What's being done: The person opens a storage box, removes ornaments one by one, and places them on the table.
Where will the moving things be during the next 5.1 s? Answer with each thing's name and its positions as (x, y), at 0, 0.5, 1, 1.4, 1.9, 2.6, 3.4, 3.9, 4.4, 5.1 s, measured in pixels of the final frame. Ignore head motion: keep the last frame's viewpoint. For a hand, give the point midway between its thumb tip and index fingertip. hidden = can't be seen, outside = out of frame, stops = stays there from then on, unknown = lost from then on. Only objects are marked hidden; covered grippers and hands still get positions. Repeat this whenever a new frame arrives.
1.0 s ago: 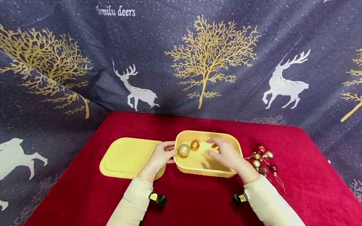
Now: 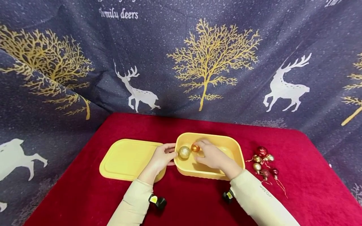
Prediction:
small shiny orange-gold ball ornament: (195, 148) (197, 151) (202, 151) (206, 151) (210, 150) (223, 150) (241, 151) (253, 153) (262, 156) (270, 161)
right hand: (194, 151) (194, 152) (199, 152) (203, 151) (209, 149) (222, 150) (240, 151) (253, 154) (263, 155) (272, 160)

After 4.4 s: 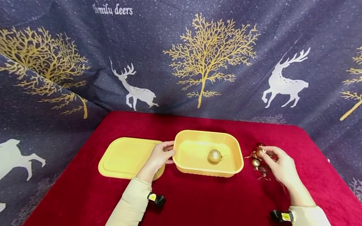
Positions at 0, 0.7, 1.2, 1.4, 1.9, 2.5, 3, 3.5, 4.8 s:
small shiny orange-gold ball ornament: (260, 153) (268, 158) (266, 160) (265, 160) (265, 160) hidden hidden hidden hidden
large glittery gold ball ornament: (214, 156) (214, 156) (214, 156) (214, 156) (214, 156) (214, 156) (214, 156) (234, 157) (233, 147)
right hand: (261, 152) (270, 157) (270, 158) (269, 158) (265, 154) (248, 152) (237, 152) (227, 157) (224, 151)

